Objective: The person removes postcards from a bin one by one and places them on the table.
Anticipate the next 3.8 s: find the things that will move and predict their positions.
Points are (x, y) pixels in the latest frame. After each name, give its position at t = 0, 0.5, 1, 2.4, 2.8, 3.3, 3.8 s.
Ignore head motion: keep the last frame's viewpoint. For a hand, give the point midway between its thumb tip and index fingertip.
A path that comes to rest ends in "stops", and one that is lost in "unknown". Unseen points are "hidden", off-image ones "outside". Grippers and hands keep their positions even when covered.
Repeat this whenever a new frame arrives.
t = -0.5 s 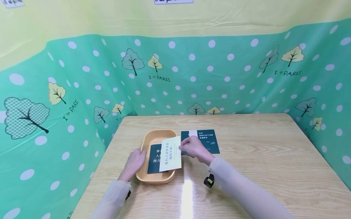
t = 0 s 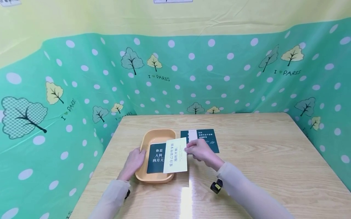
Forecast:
cream postcard with vertical text: (175, 155) (182, 156) (187, 159) (195, 176) (197, 177) stops
right hand: (183, 150) (190, 151) (195, 153) (203, 171) (205, 172) (205, 176) (206, 177)

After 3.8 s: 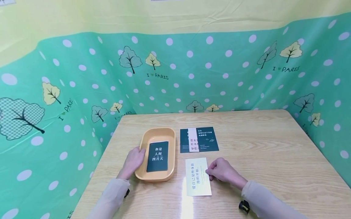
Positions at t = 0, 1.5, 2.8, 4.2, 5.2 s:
cream postcard with vertical text: (198, 176) (197, 176) (193, 170) stops
right hand: (207, 175) (203, 189) (198, 182) (197, 181) (199, 166)

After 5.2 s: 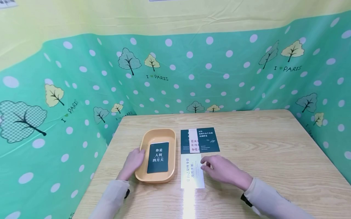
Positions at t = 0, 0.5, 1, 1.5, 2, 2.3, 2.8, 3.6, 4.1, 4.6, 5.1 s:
right hand: (199, 168) (197, 164) (181, 143) (165, 136) (158, 150) (161, 144) (156, 151) (158, 152) (159, 152) (156, 148) (154, 151)

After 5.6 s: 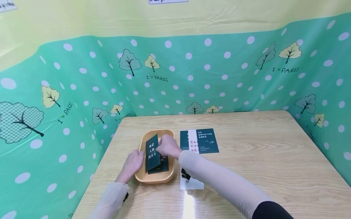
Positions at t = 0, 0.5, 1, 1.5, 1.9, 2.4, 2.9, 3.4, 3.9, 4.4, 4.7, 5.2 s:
dark green postcard with large text 你是人间四月天: (153, 153) (157, 150) (159, 149) (162, 147) (167, 146) (173, 146) (177, 150) (184, 153) (191, 157) (198, 166) (200, 167) (200, 170)
right hand: (155, 152) (160, 150) (163, 149) (166, 146) (173, 147) (179, 146) (184, 150) (191, 152) (199, 158) (206, 166) (208, 168) (208, 170)

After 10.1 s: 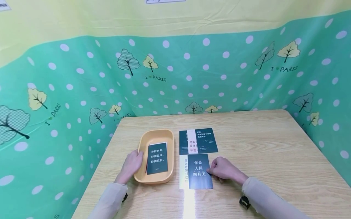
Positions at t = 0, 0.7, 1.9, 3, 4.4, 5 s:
right hand: (208, 175) (208, 174) (203, 156) (176, 146) (157, 150) (157, 150)

